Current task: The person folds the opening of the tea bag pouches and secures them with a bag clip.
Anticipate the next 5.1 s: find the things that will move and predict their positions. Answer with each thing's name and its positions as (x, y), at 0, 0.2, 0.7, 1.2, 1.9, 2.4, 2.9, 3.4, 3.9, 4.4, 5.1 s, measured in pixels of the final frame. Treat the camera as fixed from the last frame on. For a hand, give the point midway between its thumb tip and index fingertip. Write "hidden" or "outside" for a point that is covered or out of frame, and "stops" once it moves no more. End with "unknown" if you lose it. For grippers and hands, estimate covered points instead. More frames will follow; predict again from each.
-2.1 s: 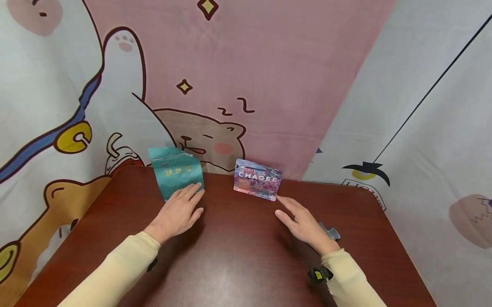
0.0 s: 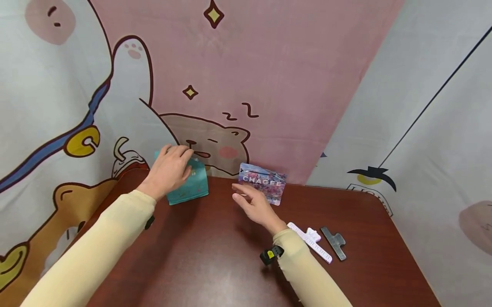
left hand: (197, 159) (197, 157) (197, 159) (198, 158) (204, 163) stops
right hand: (238, 192) (235, 188) (224, 176) (216, 172) (214, 172) (212, 172) (209, 169) (209, 170) (210, 170) (211, 171) (204, 169)

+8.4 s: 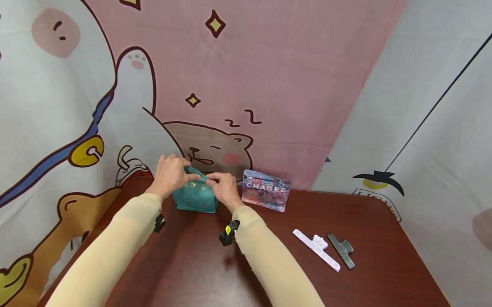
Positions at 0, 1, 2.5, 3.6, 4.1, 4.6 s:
right hand: (210, 179) (213, 179) (215, 181) (232, 186) (243, 190) (250, 193)

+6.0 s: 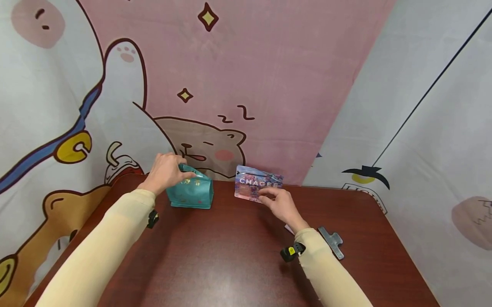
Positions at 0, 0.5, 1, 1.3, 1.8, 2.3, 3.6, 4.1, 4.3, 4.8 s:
long pale lilac bag clip: (289, 229) (289, 229) (289, 229) (289, 229) (289, 229) (289, 229) (289, 229) (313, 237) stops
right hand: (264, 196) (273, 199) (278, 201) (282, 204) (290, 209) (297, 215) (312, 228) (314, 232) stops

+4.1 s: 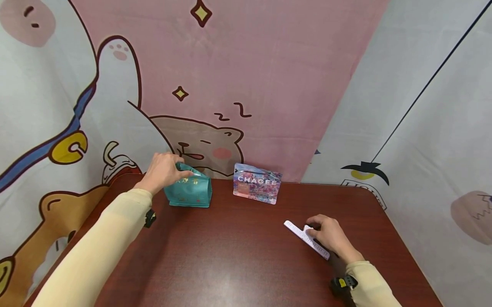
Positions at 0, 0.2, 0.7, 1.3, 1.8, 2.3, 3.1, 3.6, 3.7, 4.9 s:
long pale lilac bag clip: (307, 238) (307, 238) (306, 238) (306, 239) (303, 237) (299, 228) (289, 221) (281, 215) (280, 214) (264, 204)
right hand: (313, 230) (313, 231) (313, 232) (312, 234) (309, 232) (306, 222) (296, 219) (288, 213) (287, 212) (272, 202)

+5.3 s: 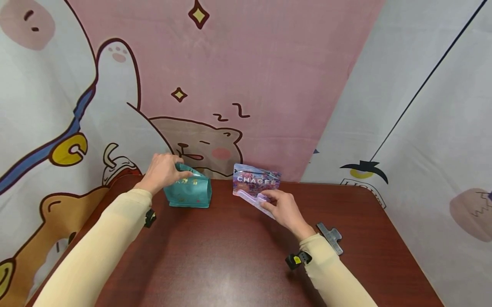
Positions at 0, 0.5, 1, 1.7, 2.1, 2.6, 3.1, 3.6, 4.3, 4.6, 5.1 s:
long pale lilac bag clip: (258, 202) (253, 200) (248, 194) (239, 189) (235, 187) (230, 184) (225, 180) (221, 178) (218, 177) stops
right hand: (266, 199) (261, 197) (256, 192) (248, 185) (244, 184) (240, 180) (234, 176) (229, 175) (226, 173) (224, 172) (223, 170)

